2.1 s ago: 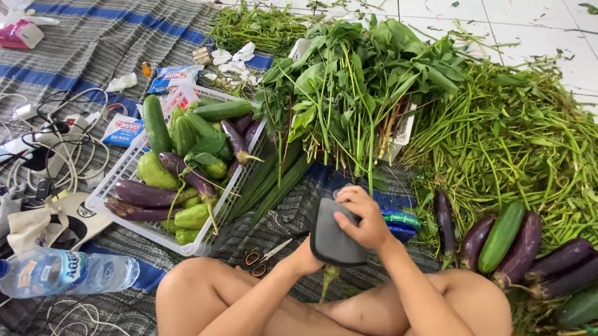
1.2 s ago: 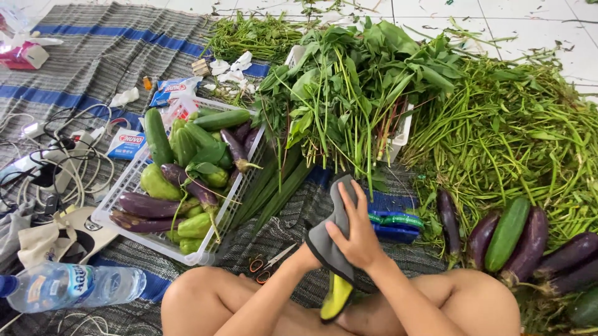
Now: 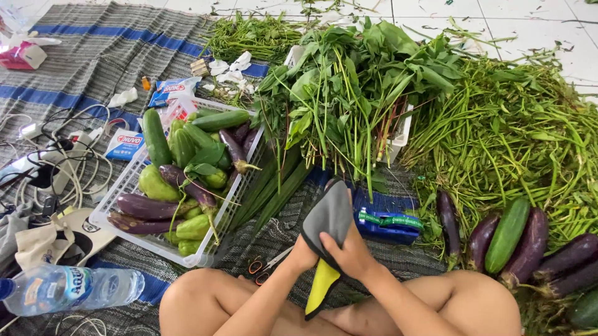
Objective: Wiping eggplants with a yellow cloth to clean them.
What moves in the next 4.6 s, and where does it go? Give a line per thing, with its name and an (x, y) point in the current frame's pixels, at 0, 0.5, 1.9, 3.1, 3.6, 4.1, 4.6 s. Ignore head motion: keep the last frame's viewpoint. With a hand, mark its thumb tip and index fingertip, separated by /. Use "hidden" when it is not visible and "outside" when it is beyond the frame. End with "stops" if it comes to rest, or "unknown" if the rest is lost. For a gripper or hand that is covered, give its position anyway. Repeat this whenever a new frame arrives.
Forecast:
yellow and gray cloth: (328, 238) (332, 240) (355, 245) (330, 248) (346, 232) (322, 247) (352, 239)
purple eggplant with a brownish tip: hidden hidden (336, 250) hidden hidden hidden (341, 229)
left hand: (326, 224)/(336, 239) (330, 231)/(339, 240) (333, 225)/(350, 249) (327, 236)/(333, 243) (333, 228)/(343, 250) (329, 235)/(336, 242) (334, 226)/(342, 249)
right hand: (323, 236)/(341, 193) (324, 230)/(329, 208) (345, 208)/(339, 198) (329, 230)/(323, 209) (361, 190)/(346, 202) (313, 227)/(313, 202) (357, 197)/(353, 196)

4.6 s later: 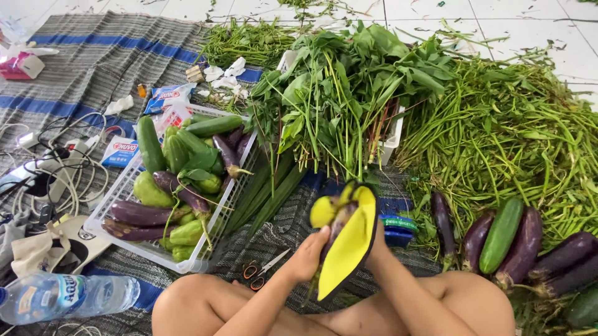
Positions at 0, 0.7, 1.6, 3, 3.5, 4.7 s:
yellow and gray cloth: (348, 241) (352, 265) (344, 276) (354, 267) (337, 238) (322, 236)
purple eggplant with a brownish tip: (336, 231) (331, 263) (325, 265) (326, 267) (321, 249) (319, 257)
left hand: (329, 229)/(338, 251) (334, 243)/(337, 266) (332, 239)/(347, 254) (333, 245)/(339, 271) (320, 227)/(332, 233) (327, 234)/(334, 250)
right hand: (352, 199)/(348, 198) (352, 202)/(352, 216) (343, 213)/(343, 228) (357, 208)/(345, 227) (339, 213)/(343, 189) (314, 229)/(326, 186)

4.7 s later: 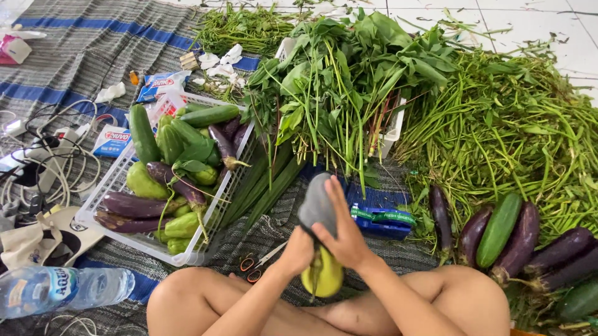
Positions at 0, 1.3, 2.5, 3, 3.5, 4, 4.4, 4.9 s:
yellow and gray cloth: (320, 231) (341, 246) (322, 267) (338, 272) (335, 261) (331, 257) stops
purple eggplant with a brownish tip: (317, 252) (335, 221) (265, 203) (351, 231) (393, 225) (477, 203) (544, 223) (546, 231)
left hand: (325, 229)/(332, 245) (331, 231)/(333, 245) (264, 207)/(275, 214) (325, 241)/(329, 236) (324, 266)/(327, 242) (322, 262)/(325, 237) (323, 263)/(327, 240) (320, 256)/(323, 240)
right hand: (312, 224)/(325, 181) (351, 195)/(332, 196) (326, 257)/(322, 241) (328, 241)/(341, 213) (379, 216)/(377, 215) (455, 205)/(467, 193) (517, 222)/(528, 222) (513, 238)/(542, 227)

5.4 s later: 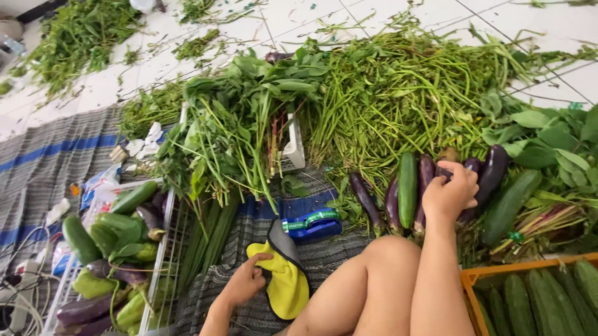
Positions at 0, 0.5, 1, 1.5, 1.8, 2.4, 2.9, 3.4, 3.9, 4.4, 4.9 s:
yellow and gray cloth: (282, 273) (276, 276) (256, 287) (278, 227) (282, 258) (286, 253) (289, 250) (291, 249) (291, 251) (293, 249) (294, 237)
purple eggplant with a brownish tip: (447, 174) (456, 192) stops
green leafy sprig: (123, 249) (123, 249) (123, 249) (123, 249) (123, 249) (123, 249) (123, 249) (120, 241) (168, 228) (188, 260) (198, 259)
left hand: (257, 284)/(272, 258) (260, 264)/(260, 253) (224, 267)/(220, 260) (218, 260)/(208, 228) (209, 259)/(206, 229) (104, 296)/(84, 283) (120, 271)/(98, 278) (139, 261)/(142, 263) (164, 285)/(175, 287) (163, 242)/(158, 228) (174, 241)/(142, 232)
right hand: (441, 181)/(440, 167) (313, 223)/(310, 212) (278, 258)/(277, 262) (307, 197)/(287, 196) (270, 253)/(273, 247) (261, 255)/(261, 245) (269, 257)/(274, 257) (274, 256)/(280, 256) (270, 257)/(278, 255) (274, 259)/(279, 258) (277, 257)/(284, 255)

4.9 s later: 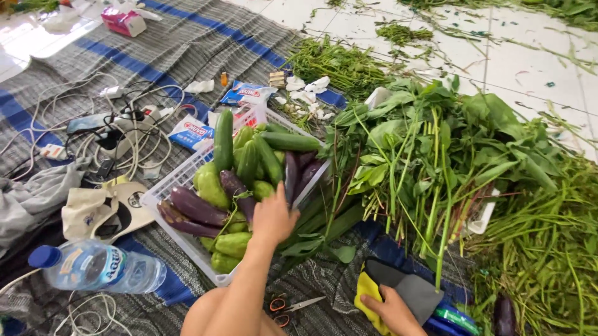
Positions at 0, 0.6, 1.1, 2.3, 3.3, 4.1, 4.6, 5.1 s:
yellow and gray cloth: (392, 294) (389, 301) (392, 318) (381, 315) (406, 324) (389, 312) (391, 322) (393, 329)
slender dark purple eggplant: (291, 175) (317, 183) (325, 242) (377, 335) (376, 260) (370, 290) (354, 274) (368, 335)
left hand: (295, 212)/(276, 183) (298, 222)/(298, 197) (327, 275)/(325, 256) outside/(377, 335) (374, 259)/(367, 253) (366, 295)/(372, 284) (353, 270)/(351, 260) (358, 296)/(374, 296)
right hand: (364, 298)/(366, 299) (364, 301)/(367, 302) (373, 295)/(373, 305) (394, 298)/(383, 285) (377, 314)/(380, 264) (380, 306)/(371, 299) (361, 331)/(364, 285) outside/(374, 297)

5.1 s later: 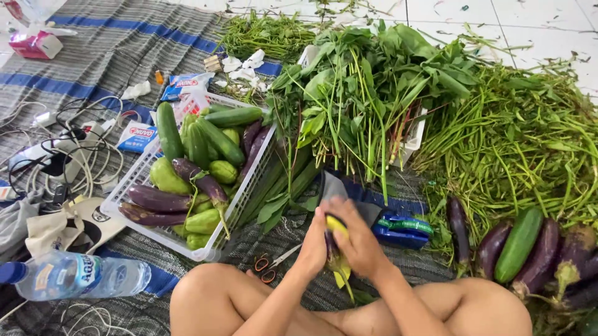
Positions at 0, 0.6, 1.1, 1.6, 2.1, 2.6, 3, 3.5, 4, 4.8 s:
yellow and gray cloth: (343, 224) (343, 215) (345, 211) (359, 236) (352, 226) (366, 225) (352, 232) (347, 238) (354, 237) (345, 222)
slender dark purple eggplant: (332, 241) (326, 250) (326, 253) (348, 237) (325, 199) (355, 211) (329, 198) (332, 206) (323, 210) (328, 207)
left hand: (318, 214)/(335, 215) (313, 216)/(328, 236) (316, 222)/(330, 233) (340, 232)/(345, 222) (328, 207)/(322, 197) (358, 231)/(342, 208) (332, 214)/(325, 200) (332, 212)/(327, 208) (315, 224)/(324, 216) (306, 216)/(317, 216)
right hand: (334, 232)/(325, 207) (331, 240)/(315, 213) (331, 239)/(316, 218) (373, 198)/(354, 202) (338, 233)/(328, 235) (376, 195)/(368, 196) (347, 227)/(339, 202) (347, 229)/(344, 200) (346, 272)/(341, 226) (320, 254)/(315, 219)

